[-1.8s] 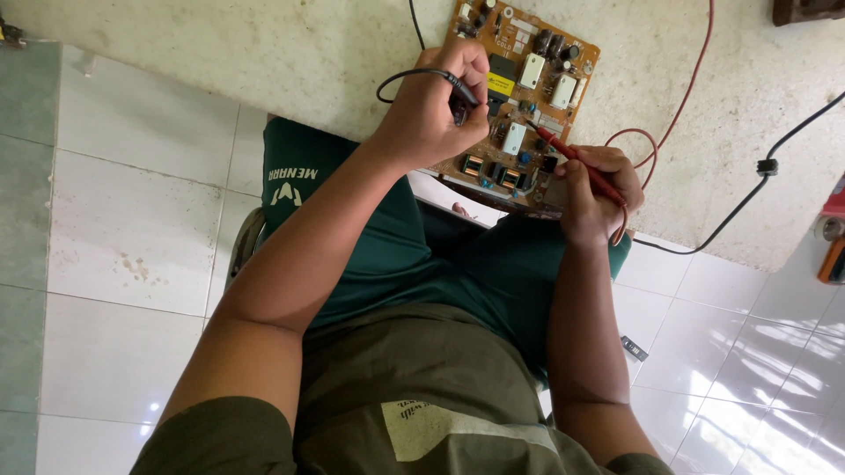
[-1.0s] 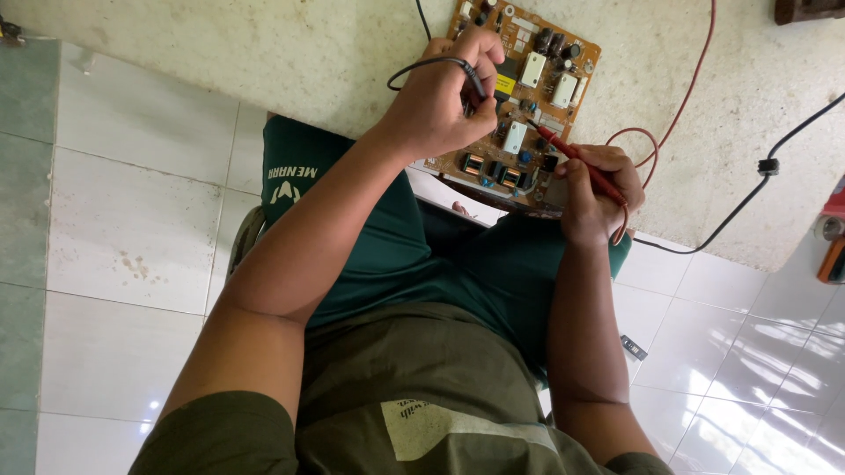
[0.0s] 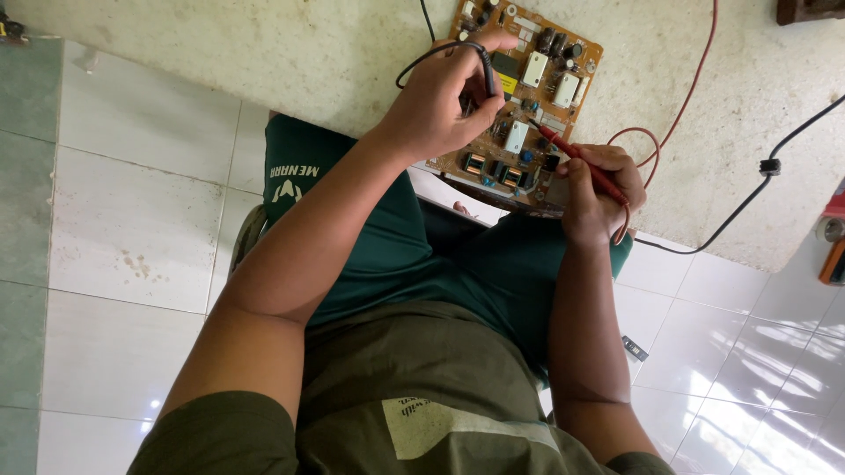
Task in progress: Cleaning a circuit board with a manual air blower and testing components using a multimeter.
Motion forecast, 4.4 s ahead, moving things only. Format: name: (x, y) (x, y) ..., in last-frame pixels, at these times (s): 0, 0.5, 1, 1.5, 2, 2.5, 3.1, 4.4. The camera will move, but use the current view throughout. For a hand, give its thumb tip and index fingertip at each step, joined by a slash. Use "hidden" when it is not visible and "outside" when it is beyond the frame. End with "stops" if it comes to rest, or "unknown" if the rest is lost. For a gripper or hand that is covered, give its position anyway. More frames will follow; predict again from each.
left hand: (502, 98)/(513, 51) (505, 100)/(498, 91) stops
right hand: (575, 156)/(581, 161) (577, 156)/(581, 160) (575, 155)/(581, 159) (579, 155)/(586, 159) (579, 155)/(590, 163) (586, 154)/(599, 160) (578, 152)/(590, 159) (578, 154)/(592, 160)

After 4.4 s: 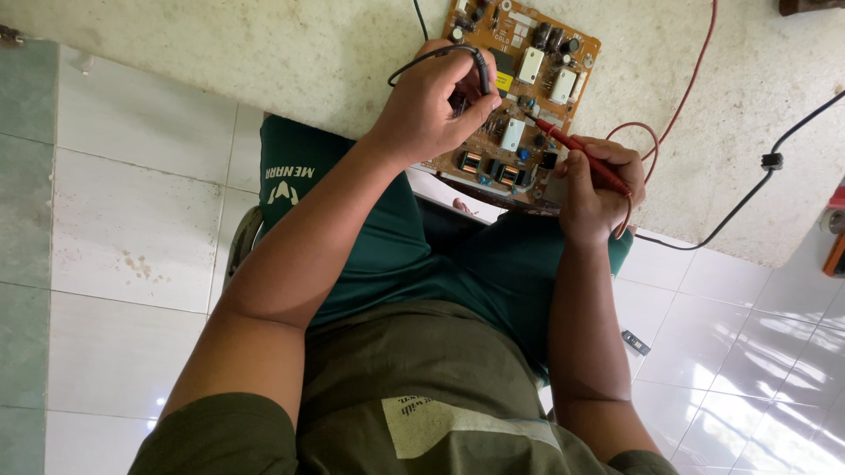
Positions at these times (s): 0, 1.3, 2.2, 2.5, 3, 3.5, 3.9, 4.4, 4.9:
black multimeter probe: (483, 78) (482, 116) (481, 113) (483, 110) (486, 106) (481, 105) (490, 97) stops
left hand: (500, 98)/(490, 91) (499, 120)/(491, 119) (502, 119)/(494, 113) (500, 117)/(493, 112) (501, 117)/(494, 110) (501, 116)/(493, 111) (499, 111)/(510, 83) (503, 111)/(519, 75) (504, 108)/(513, 83)

